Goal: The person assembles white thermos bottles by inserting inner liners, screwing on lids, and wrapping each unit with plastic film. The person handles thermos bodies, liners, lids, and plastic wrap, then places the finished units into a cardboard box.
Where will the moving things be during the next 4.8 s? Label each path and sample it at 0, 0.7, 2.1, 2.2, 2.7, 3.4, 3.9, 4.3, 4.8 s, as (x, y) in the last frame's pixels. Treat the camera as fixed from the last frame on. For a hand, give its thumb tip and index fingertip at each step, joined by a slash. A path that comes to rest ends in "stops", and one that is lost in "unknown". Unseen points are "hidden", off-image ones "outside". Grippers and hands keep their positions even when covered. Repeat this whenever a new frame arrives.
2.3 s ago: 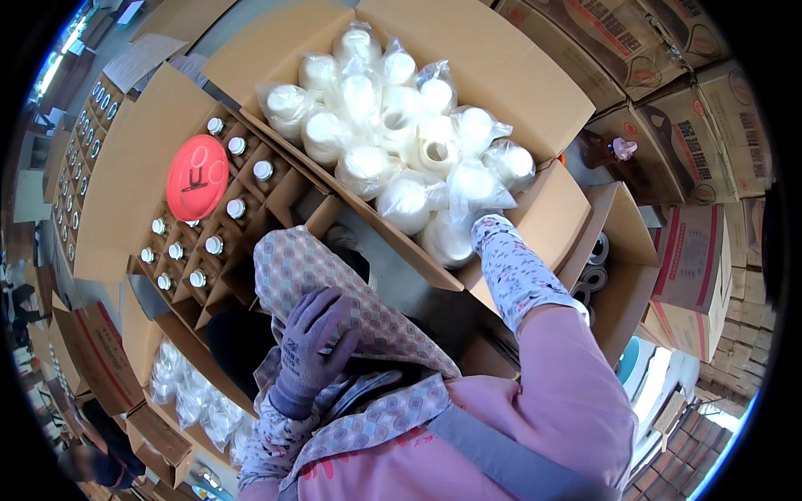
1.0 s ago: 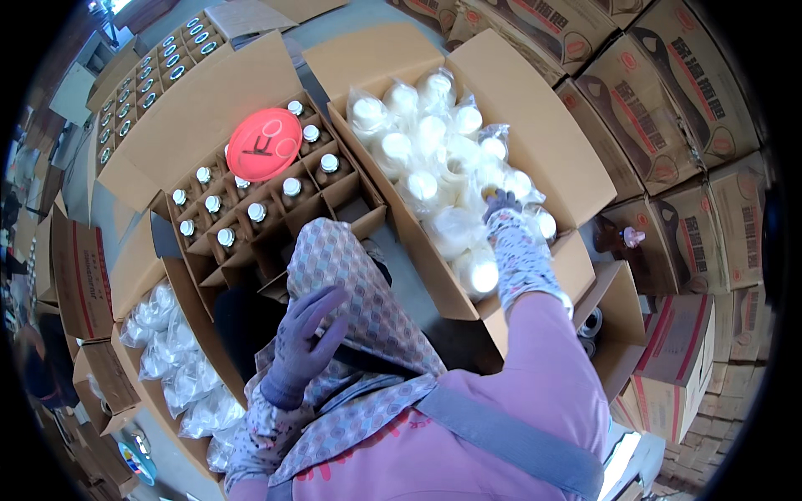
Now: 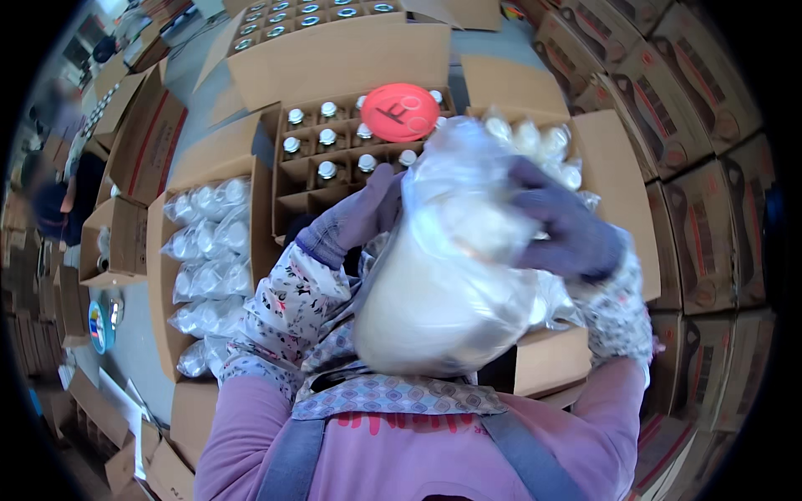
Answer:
white thermos body: (439, 294) (345, 272) (376, 296) (369, 304) (369, 304) (400, 295) (440, 324) (440, 318) (385, 350)
clear plastic bag: (445, 250) (332, 132) (352, 123) stops
white thermos cap: (482, 223) (330, 65) (343, 106) stops
silver glass liner: (327, 174) hidden (317, 155) (304, 130) (366, 145) (485, 256) hidden hidden hidden
left hand: (392, 165)/(436, 167) (272, 173)/(307, 169) (319, 290)/(336, 239) (311, 185)/(263, 131) (336, 169)/(311, 133) (349, 344)/(354, 271) (379, 305)/(379, 300) (378, 345)/(379, 288) (338, 364)/(351, 320)
right hand: (510, 263)/(505, 218) (329, 78)/(329, 73) (328, 157)/(313, 130) (320, 134)/(299, 92) (445, 144)/(415, 150) (497, 258)/(486, 223) (459, 328)/(443, 304) (473, 329)/(454, 299) (422, 356)/(405, 335)

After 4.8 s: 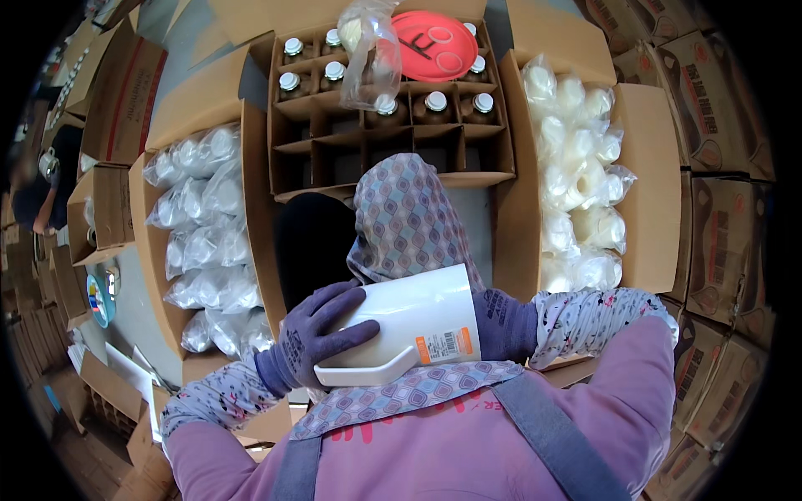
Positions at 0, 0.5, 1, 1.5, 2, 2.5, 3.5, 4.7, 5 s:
white thermos body: (403, 326) (375, 316) (381, 300) (383, 328) (400, 332) (400, 332) (402, 317) (402, 317) (414, 318)
silver glass liner: hidden (437, 330) (447, 340) (452, 371) hidden hidden hidden hidden hidden
white threaded base ring: hidden hidden hidden (433, 400) (573, 444) (587, 385) (506, 327) (484, 325) (492, 335)
left hand: (362, 368)/(379, 328) (348, 343)/(366, 304) (376, 410)/(408, 301) (420, 416)/(448, 339) (541, 395)/(552, 380) (543, 363)/(594, 307) (382, 349)/(366, 317) (348, 338)/(357, 302) (363, 357)/(362, 326)
right hand: (449, 346)/(430, 320) (579, 353)/(579, 327) (438, 388)/(439, 392) (441, 404)/(444, 402) (521, 460)/(589, 449) (503, 441)/(663, 320) (500, 379)/(529, 260) (591, 348)/(542, 316) (478, 369)/(505, 286)

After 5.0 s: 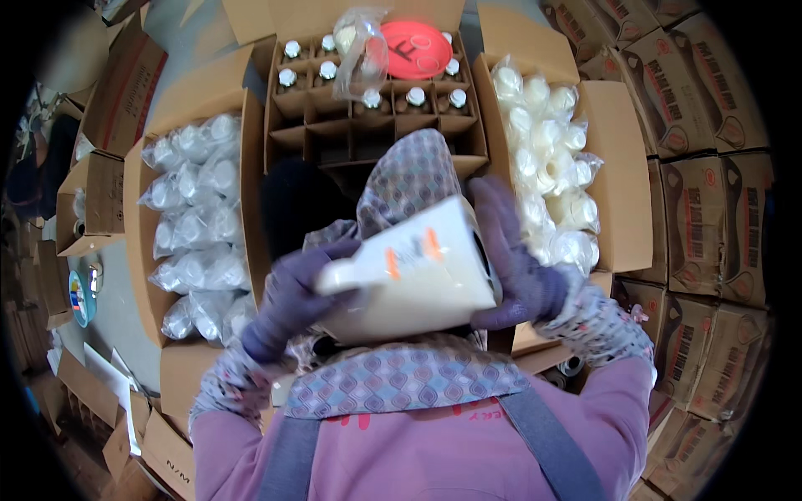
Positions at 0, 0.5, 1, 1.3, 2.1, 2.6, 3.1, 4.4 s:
white thermos body: (401, 278) (405, 264) (383, 234) (373, 231) (377, 292) (380, 252) (375, 237) (305, 226)
clear plastic bag: (360, 55) (360, 55) (360, 55) (360, 55) (360, 55) (360, 55) (361, 36) (367, 88)
white thermos cap: (348, 38) (348, 38) (348, 38) (348, 38) (348, 38) (348, 38) (348, 38) (415, 273)
white threaded base ring: (480, 253) (459, 215) (414, 157) (396, 150) (447, 272) hidden hidden (230, 190)
small metal wrench tool: (405, 51) (405, 51) (403, 52) (410, 71) (455, 255) (436, 136) (403, 29) (403, 29)
left hand: (355, 294)/(354, 263) (356, 282)/(352, 260) (330, 214)/(332, 189) (314, 205)/(316, 182) (323, 263)/(341, 241) (350, 279)/(324, 264) (365, 96)/(362, 78) (290, 276)/(295, 262)
right hand: (471, 291)/(485, 194) (447, 271)/(439, 168) (407, 62)/(403, 51) (422, 49)/(424, 42) (479, 263)/(467, 263) (431, 135)/(433, 143) (389, 88)/(376, 92) (406, 306)/(417, 210)

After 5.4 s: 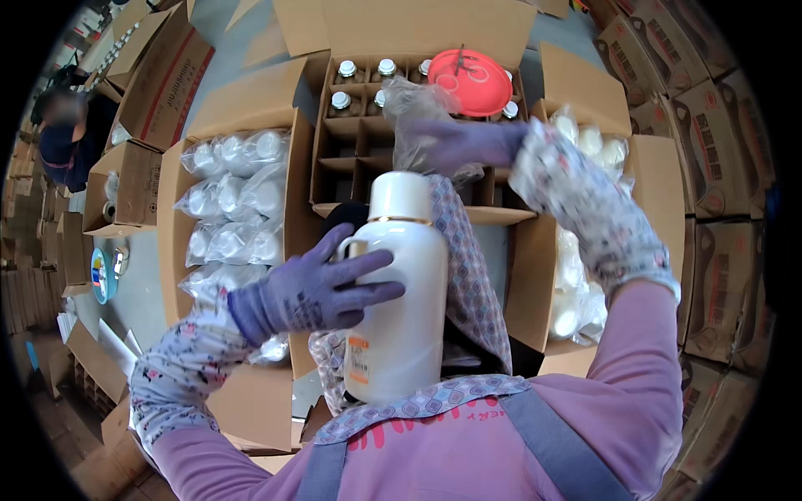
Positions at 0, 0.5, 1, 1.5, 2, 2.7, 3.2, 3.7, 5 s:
white thermos body: (397, 307) (400, 292) (407, 266) (407, 266) (423, 296) (438, 315) (573, 287) (589, 264) (610, 268)
clear plastic bag: (424, 125) (424, 125) (434, 121) (397, 114) (375, 172) (431, 290) (583, 276) (595, 266) (612, 266)
white thermos cap: (401, 198) (407, 185) (417, 161) (417, 161) (425, 176) (429, 211) (632, 219) (622, 286) (619, 268)
left hand: (354, 305)/(396, 287) (379, 335)/(418, 312) (347, 217)/(342, 179) (333, 161)/(326, 137) (320, 259)/(330, 228) (411, 333)/(414, 274) (481, 379)/(510, 372) (395, 274)/(412, 256) (302, 304)/(286, 302)
right hand: (425, 175)/(404, 140) (406, 181)/(383, 159) (448, 175)/(444, 167) (449, 151)/(440, 152) (444, 301)/(441, 289) (503, 379)/(499, 360) (609, 290)/(600, 284) (609, 291)/(610, 286) (631, 272)/(634, 266)

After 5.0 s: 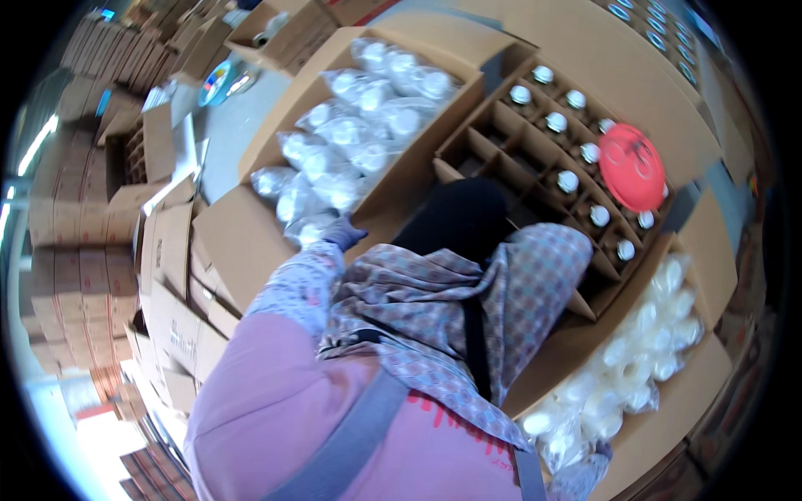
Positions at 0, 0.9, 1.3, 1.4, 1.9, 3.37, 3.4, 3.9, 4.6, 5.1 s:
gray thermos body: (313, 230) (313, 230) (321, 239) (340, 245) (282, 228) (497, 225) (497, 228) (458, 244) (433, 302) (433, 302)
clear plastic bag: (311, 230) (311, 230) (321, 240) (340, 246) (276, 220) (583, 108) stops
gray thermos cap: hidden (352, 278) (322, 260) (311, 253) (213, 188) (536, 161) (542, 158) (580, 105) (585, 117) (585, 117)
silver glass liner: (565, 184) (565, 184) (565, 184) (565, 184) (565, 184) (565, 184) (565, 184) (565, 184) (609, 160) (601, 209)
left hand: (367, 226)/(355, 215) (342, 256)/(351, 249) (369, 256)/(370, 251) (383, 254)/(381, 252) (269, 244)/(266, 242) (482, 205)/(509, 157) (477, 211)/(510, 159) (389, 227)/(422, 196) (438, 269)/(513, 184) (569, 261)/(601, 160)
right hand: (614, 433)/(620, 432) (655, 369)/(664, 351) (646, 387)/(655, 370) (636, 378)/(648, 361) (582, 341)/(611, 285) (528, 168)/(514, 136) (538, 170)/(516, 133) (575, 135)/(584, 125) (608, 162)/(650, 106) (650, 283)/(629, 238)

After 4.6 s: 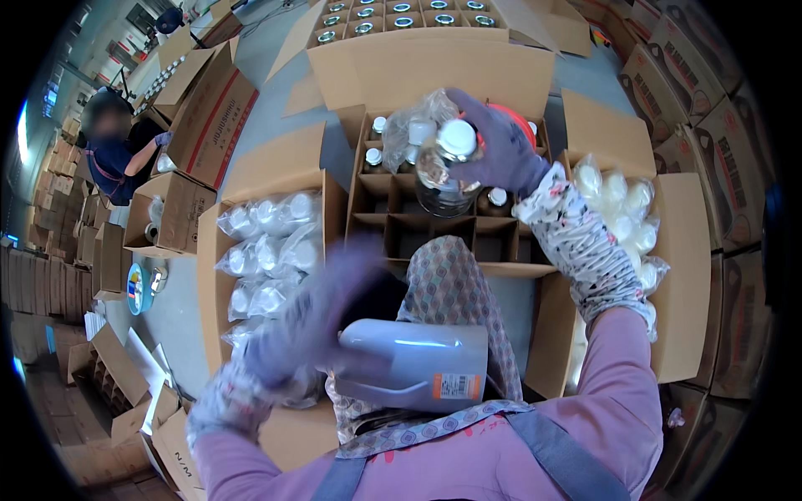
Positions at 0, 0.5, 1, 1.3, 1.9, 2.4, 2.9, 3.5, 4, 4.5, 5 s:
gray thermos body: (414, 366) (414, 366) (427, 375) (460, 361) (509, 399) (450, 387) (444, 383) (464, 389) (454, 402) stops
silver glass liner: (447, 169) (469, 212) (542, 356) hidden hidden hidden (487, 405) (499, 411) (508, 429) hidden hidden
gray threaded base ring: hidden hidden hidden hidden hidden hidden hidden hidden (570, 489) (615, 410) (629, 383)
left hand: (382, 361)/(381, 266) (472, 274)/(434, 185) (380, 410)/(400, 365) (416, 380)/(429, 344) (467, 401)/(465, 369) (411, 413)/(438, 362) (422, 414)/(452, 369) (477, 406)/(499, 364) (524, 407)/(528, 365) (573, 400)/(610, 361) (605, 387)/(646, 349)
right hand: (448, 170)/(446, 95) (554, 220)/(510, 206) (578, 365)/(567, 338) (525, 378)/(518, 326) (533, 381)/(526, 345) (493, 415)/(479, 386) (496, 415)/(506, 381) (545, 460)/(562, 465) (572, 487)/(574, 495) (548, 441)/(661, 400) (604, 437)/(663, 310)

